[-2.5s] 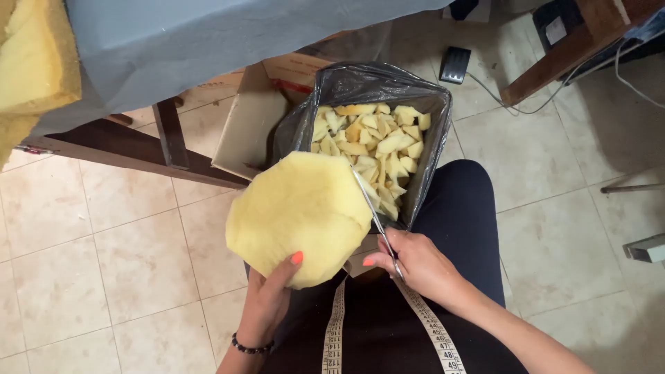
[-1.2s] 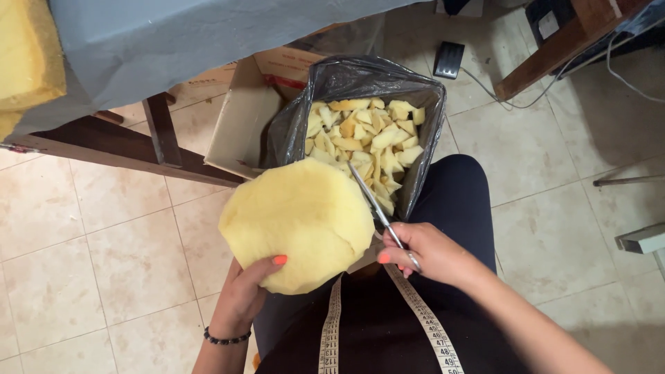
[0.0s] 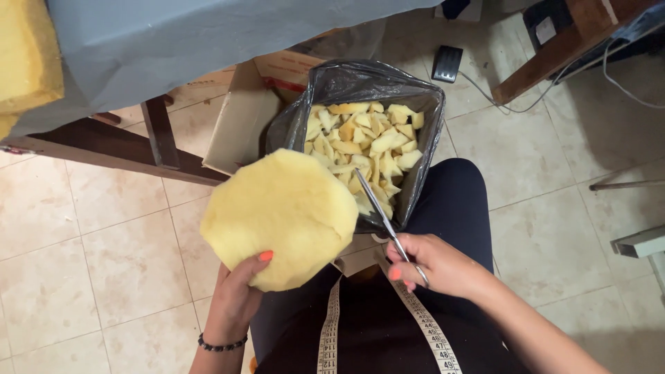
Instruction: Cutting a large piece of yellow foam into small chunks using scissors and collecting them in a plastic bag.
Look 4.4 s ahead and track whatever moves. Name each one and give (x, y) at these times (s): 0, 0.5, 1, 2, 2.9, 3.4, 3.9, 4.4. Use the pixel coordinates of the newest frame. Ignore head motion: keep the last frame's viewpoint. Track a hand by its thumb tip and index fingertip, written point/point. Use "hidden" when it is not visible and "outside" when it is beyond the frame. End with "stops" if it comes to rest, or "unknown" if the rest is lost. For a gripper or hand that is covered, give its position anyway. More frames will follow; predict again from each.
round yellow foam piece: (279, 218) (275, 211) (283, 216) (293, 205) (297, 207) (299, 209) (289, 210) (300, 215)
metal scissors: (389, 226) (415, 220) (376, 222) (377, 223) (383, 213) (373, 224) (390, 225) (377, 215)
left hand: (268, 253)/(263, 217) (267, 249)/(262, 209) (283, 256)/(271, 213) (292, 240)/(284, 201) (302, 245)/(292, 202) (309, 243)/(301, 207) (294, 245)/(281, 205) (305, 250)/(298, 215)
right hand: (383, 273)/(406, 264) (407, 275)/(416, 248) (362, 270)/(400, 251) (361, 255)/(390, 253) (368, 262)/(410, 224) (357, 257)/(380, 261) (379, 267)/(399, 253) (362, 253)/(396, 243)

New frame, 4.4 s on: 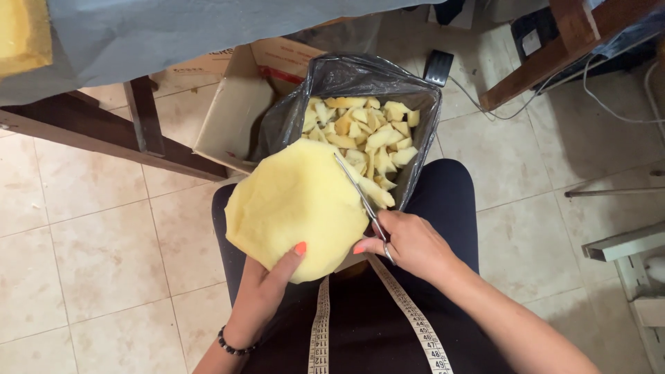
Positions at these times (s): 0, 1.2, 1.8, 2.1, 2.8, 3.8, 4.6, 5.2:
round yellow foam piece: (297, 209) (296, 205) (291, 210) (295, 216) (303, 225) stops
metal scissors: (371, 212) (372, 223) (379, 228) (378, 212) (379, 211) (393, 213) (391, 206) (395, 202)
left hand: (302, 244)/(294, 208) (287, 239)/(283, 198) (282, 241)/(279, 205) (287, 250)/(284, 209) (291, 253)/(293, 217) (280, 250)/(291, 227) (290, 243)/(262, 190) (289, 232)/(265, 187)
right hand: (356, 249)/(389, 241) (356, 255)/(383, 255) (390, 265)/(390, 262) (369, 244)/(387, 247) (364, 264)/(401, 232) (378, 265)/(401, 237) (380, 262)/(409, 223) (391, 241)/(408, 240)

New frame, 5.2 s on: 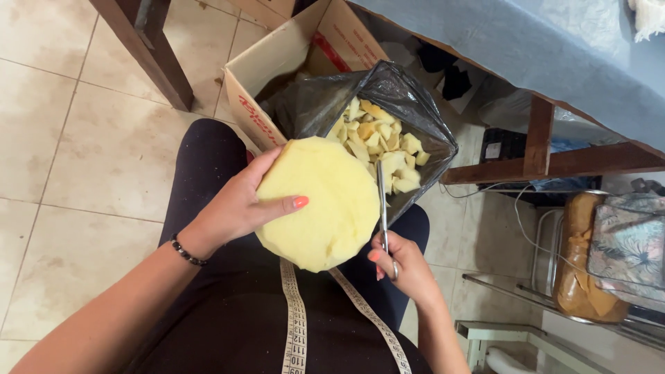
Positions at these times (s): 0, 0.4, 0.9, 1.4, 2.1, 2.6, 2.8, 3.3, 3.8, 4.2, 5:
round yellow foam piece: (316, 204) (316, 202) (314, 203) (311, 189) (309, 188) (314, 190) (313, 189) (304, 185) (308, 190) (306, 188) (301, 186)
metal scissors: (384, 220) (385, 238) (375, 229) (380, 238) (376, 227) (372, 221) (371, 222) (387, 222) (372, 228) (369, 231) (374, 220)
left hand: (308, 200)/(289, 145) (295, 193)/(298, 148) (308, 190)/(293, 142) (300, 181)/(279, 135) (304, 179)/(276, 138) (308, 189)/(281, 141) (309, 186)/(275, 143) (298, 176)/(269, 139) (303, 189)/(284, 143) (304, 179)/(277, 139) (320, 184)/(284, 136)
right hand: (367, 252)/(378, 258) (383, 279)/(375, 266) (357, 257)/(368, 264) (366, 280)/(370, 258) (362, 259)/(373, 262) (348, 258)/(381, 254) (348, 255)/(373, 255) (384, 258)/(374, 258) (352, 261)/(369, 255) (348, 258)/(365, 264) (358, 248)/(370, 254)

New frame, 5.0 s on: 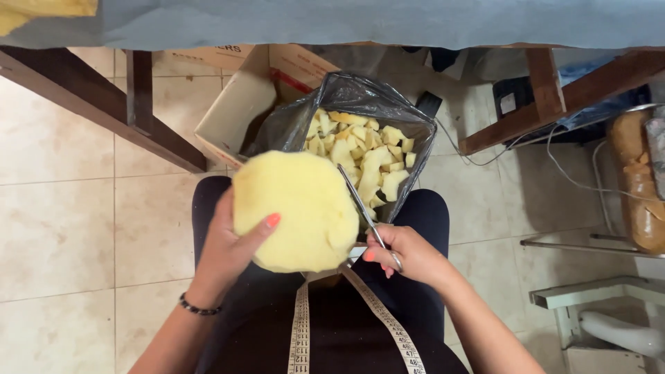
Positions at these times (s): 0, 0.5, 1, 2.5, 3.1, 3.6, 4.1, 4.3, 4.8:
round yellow foam piece: (295, 211) outside outside stops
metal scissors: (370, 221) (388, 161) (424, 203) (405, 212) (390, 230) (367, 213) (450, 209) (444, 212) (437, 221)
long yellow foam offcut: (372, 171) (372, 171) (372, 171) (372, 171) (363, 168) (344, 172) hidden hidden hidden
left hand: (286, 209)/(252, 175) (267, 25)/outside (349, 177)/(339, 166) (343, 183)/(344, 181) (336, 172)/(339, 167) (337, 177)/(338, 180) (392, 212)/(391, 193) (379, 193)/(377, 193) (352, 164)/(362, 161)
right hand: (360, 253)/(377, 256) (371, 191)/(370, 179) (414, 233)/(406, 230) (419, 253)/(394, 257) (385, 266)/(388, 271) (352, 240)/(369, 247) (423, 255)/(427, 256) (426, 256)/(426, 252) (431, 249)/(411, 245)

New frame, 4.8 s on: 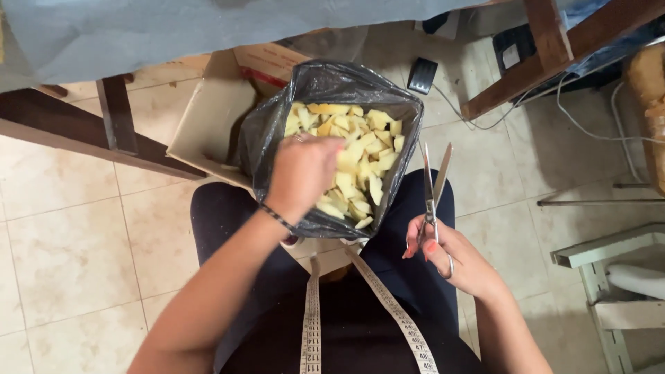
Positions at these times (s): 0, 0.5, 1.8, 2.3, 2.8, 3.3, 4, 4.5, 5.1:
round yellow foam piece: outside outside outside outside outside outside (286, 209) (279, 209) (271, 210)
metal scissors: (431, 208) (416, 211) (402, 216) (405, 161) (418, 186) (410, 210) (370, 243) (354, 228) (359, 227)
left hand: (338, 155)/(348, 150) (328, 205)/(349, 187) (344, 145)/(360, 134) (316, 103)/(364, 119) (281, 36)/outside (212, 40)/outside (288, 264)/(274, 210) (282, 260)/(276, 240) (268, 257)/(264, 221)
right hand: (425, 240)/(408, 234) (396, 246)/(397, 237) (383, 258)/(394, 254) (356, 193)/(376, 141) (407, 218)/(396, 219) (390, 246)/(386, 235) (356, 283)/(361, 259) (337, 264)/(362, 267) (360, 268)/(364, 264)

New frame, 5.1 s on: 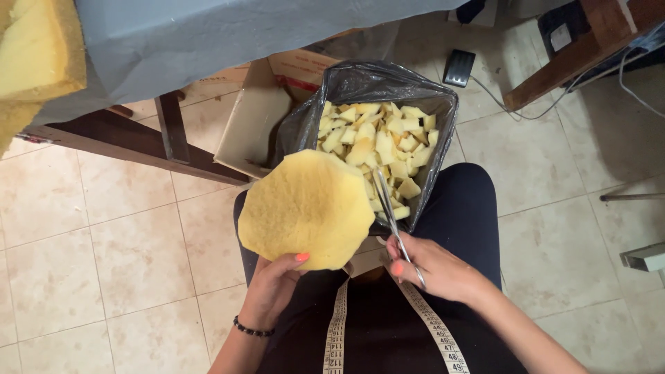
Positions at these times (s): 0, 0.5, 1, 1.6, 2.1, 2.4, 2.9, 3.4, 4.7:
round yellow foam piece: (306, 210) (311, 218) (313, 216) (317, 212) (320, 217) (322, 223) (328, 216) (337, 214) (356, 209)
metal scissors: (393, 224) (384, 227) (390, 224) (386, 224) (392, 220) (398, 230) (391, 225) (393, 222) (415, 184)
left hand: (305, 255)/(301, 221) (305, 258)/(302, 219) (308, 255)/(303, 223) (313, 252)/(310, 216) (310, 251)/(309, 217) (306, 254)/(297, 211) (314, 247)/(312, 212) (315, 222)/(269, 170) (397, 165)/(399, 158)
right hand: (395, 265)/(401, 262) (368, 273)/(397, 255) (381, 264)/(407, 259) (371, 271)/(403, 257) (381, 258)/(404, 258) (397, 278)/(410, 257) (377, 262)/(403, 262) (386, 264)/(415, 250) (413, 219)/(439, 198)

